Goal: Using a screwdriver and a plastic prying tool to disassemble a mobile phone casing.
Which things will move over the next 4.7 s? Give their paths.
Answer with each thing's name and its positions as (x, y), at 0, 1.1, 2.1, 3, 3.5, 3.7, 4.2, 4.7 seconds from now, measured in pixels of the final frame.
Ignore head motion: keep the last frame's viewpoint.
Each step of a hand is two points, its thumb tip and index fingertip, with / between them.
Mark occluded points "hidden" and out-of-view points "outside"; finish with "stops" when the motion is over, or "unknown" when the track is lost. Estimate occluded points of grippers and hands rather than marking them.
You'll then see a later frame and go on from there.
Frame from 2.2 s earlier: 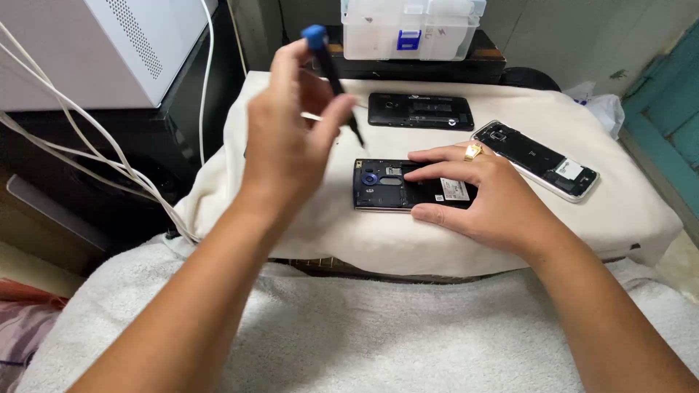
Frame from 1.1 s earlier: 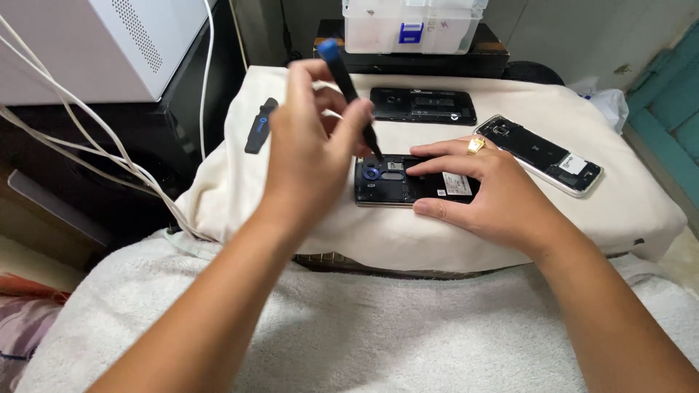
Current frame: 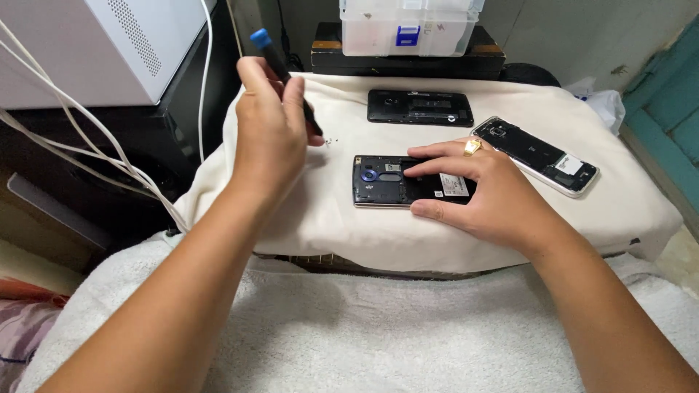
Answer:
black screwdriver with blue cap: (286, 82) (282, 105) (277, 102) (285, 99) (304, 103) (333, 94) (346, 101) (349, 101)
left hand: (296, 76)/(280, 82) (281, 98)/(277, 109) (277, 95)/(272, 104) (291, 98)/(276, 85) (325, 108)/(269, 51) (357, 100)/(308, 37) (364, 110)/(328, 50) (366, 111)/(331, 50)
right hand: (413, 208)/(405, 179) (398, 208)/(411, 153) (399, 208)/(424, 145) (433, 159)/(472, 144) (389, 205)/(397, 148) (390, 214)/(391, 158) (390, 214)/(391, 159) (394, 216)/(402, 145)

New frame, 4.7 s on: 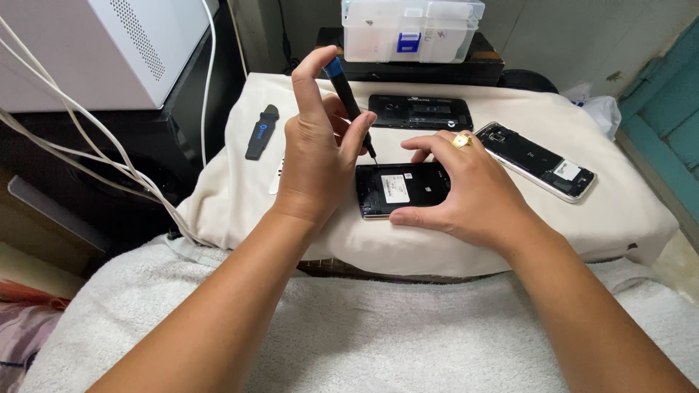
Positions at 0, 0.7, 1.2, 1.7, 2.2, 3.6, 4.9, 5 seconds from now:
black screwdriver with blue cap: (351, 107) (372, 102) (362, 102) (386, 103) (394, 104) (391, 113) stops
left hand: (367, 117)/(334, 56) (375, 114)/(368, 47) (368, 113)/(351, 49) (386, 113)/(395, 49) (386, 104)/(407, 56) (391, 113)/(400, 69) (378, 120)/(390, 71) (387, 119)/(398, 73)
right hand: (394, 221)/(402, 150) (395, 219)/(403, 155) (394, 219)/(401, 154) (395, 217)/(401, 155) (390, 218)/(393, 167) (393, 227)/(391, 176) (411, 178)/(407, 169) (413, 179)/(407, 168)

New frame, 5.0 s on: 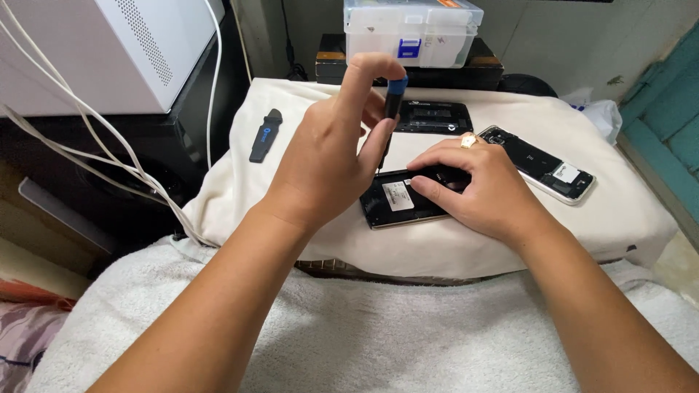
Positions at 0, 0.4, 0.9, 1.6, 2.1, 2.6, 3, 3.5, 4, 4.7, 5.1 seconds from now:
black screwdriver with blue cap: (389, 120) (384, 116) (385, 115) (386, 117) (382, 116) (385, 118) (385, 118) (386, 117) (381, 117) (380, 115) (334, 88)
left hand: (387, 123)/(397, 79) (392, 125)/(391, 74) (375, 114)/(390, 73) (388, 120)/(391, 74) (378, 119)/(385, 72) (386, 121)/(391, 74) (392, 122)/(390, 76) (382, 120)/(391, 73) (388, 125)/(384, 76) (381, 137)/(378, 58) (344, 104)/(334, 83)

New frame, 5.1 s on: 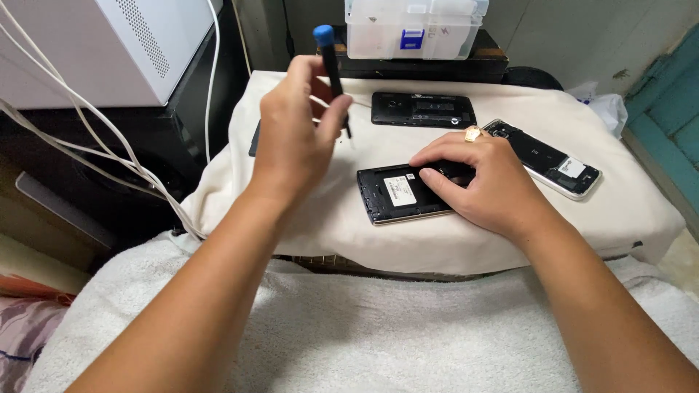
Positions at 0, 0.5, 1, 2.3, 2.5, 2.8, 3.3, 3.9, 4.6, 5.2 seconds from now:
black screwdriver with blue cap: (335, 81) (313, 75) (314, 74) (355, 113) (353, 113) (345, 111) (363, 114) stops
left hand: (346, 98)/(336, 76) (319, 80)/(311, 76) (328, 79)/(306, 69) (359, 133)/(353, 61) (356, 133)/(350, 62) (350, 131)/(337, 61) (358, 113)/(364, 69) (369, 119)/(358, 70) (364, 114)/(353, 71) (371, 119)/(358, 70)

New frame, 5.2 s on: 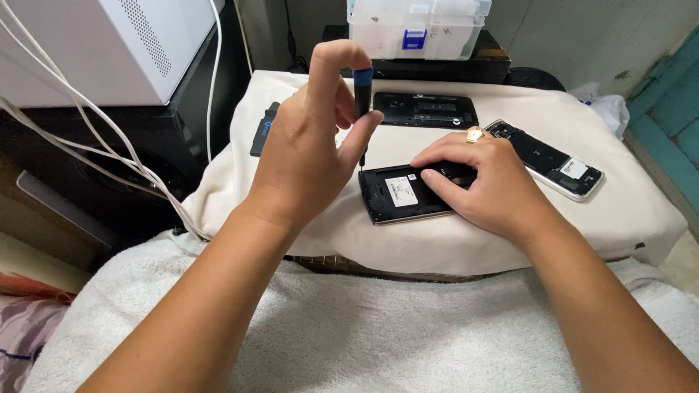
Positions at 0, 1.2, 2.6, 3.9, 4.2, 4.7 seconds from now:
black screwdriver with blue cap: (363, 115) (365, 111) (361, 114) (305, 74) (286, 64) (319, 110)
left hand: (373, 118)/(361, 69) (365, 110)/(367, 64) (371, 117)/(359, 70) (316, 80)/(305, 78) (298, 64)/(286, 64) (328, 128)/(306, 69)

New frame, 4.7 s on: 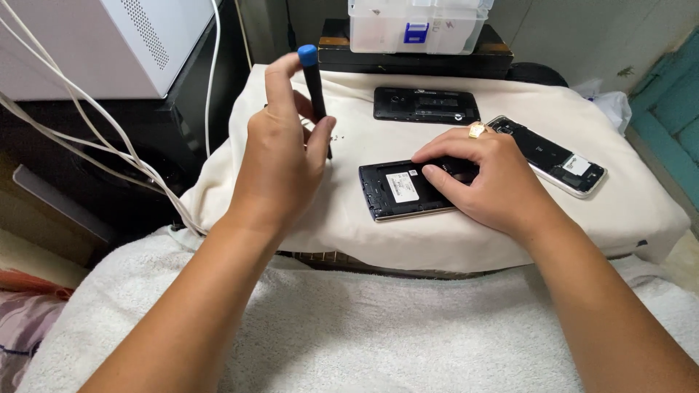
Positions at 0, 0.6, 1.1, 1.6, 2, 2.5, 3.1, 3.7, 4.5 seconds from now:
black screwdriver with blue cap: (319, 105) (360, 115) (366, 116) (385, 118) (382, 124) (390, 122) (390, 123) (384, 121) (381, 126)
left hand: (328, 123)/(306, 63) (371, 133)/(344, 56) (373, 137)/(354, 58) (374, 141)/(391, 63) (392, 143)/(387, 73) (378, 124)/(400, 70) (389, 122)/(395, 73) (385, 122)/(387, 75) (392, 123)/(382, 76)

